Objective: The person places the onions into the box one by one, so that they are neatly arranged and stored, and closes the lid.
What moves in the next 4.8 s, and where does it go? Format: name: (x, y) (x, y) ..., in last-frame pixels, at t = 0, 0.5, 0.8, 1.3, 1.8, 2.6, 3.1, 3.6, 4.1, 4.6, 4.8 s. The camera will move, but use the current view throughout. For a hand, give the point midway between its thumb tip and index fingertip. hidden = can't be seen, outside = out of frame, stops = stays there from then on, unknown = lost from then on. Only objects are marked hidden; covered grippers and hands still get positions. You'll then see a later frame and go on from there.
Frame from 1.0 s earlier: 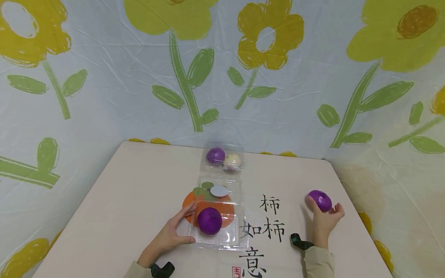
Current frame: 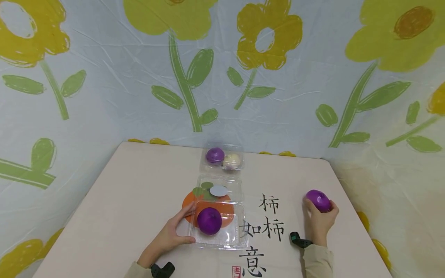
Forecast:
purple onion: (318, 201) (316, 196) (314, 194) (303, 192) (287, 193) (259, 206) (247, 215) (239, 222) (234, 224) stops
right hand: (324, 202) (321, 197) (318, 195) (307, 192) (291, 195) (262, 207) (249, 215) (240, 223) (234, 226) stops

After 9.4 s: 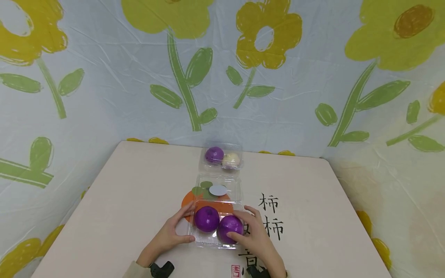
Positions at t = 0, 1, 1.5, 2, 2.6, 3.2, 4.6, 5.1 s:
left hand: (194, 221) (194, 221) (194, 222) (194, 225) (195, 224) (195, 225) (194, 220) (193, 236)
right hand: (231, 224) (245, 207) (245, 208) (246, 211) (248, 208) (252, 198) (252, 224) (249, 232)

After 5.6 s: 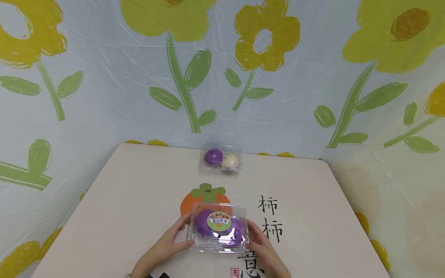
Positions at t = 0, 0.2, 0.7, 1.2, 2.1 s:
purple onion: (231, 233) (231, 233) (231, 232) (231, 230) (232, 201)
clear plastic clamshell box: (218, 228) (218, 228) (218, 227) (219, 225) (221, 197)
dark purple onion: (206, 223) (206, 223) (207, 222) (207, 221) (210, 194)
left hand: (194, 228) (193, 226) (194, 226) (194, 225) (200, 198)
right hand: (245, 233) (244, 233) (243, 231) (245, 229) (245, 202)

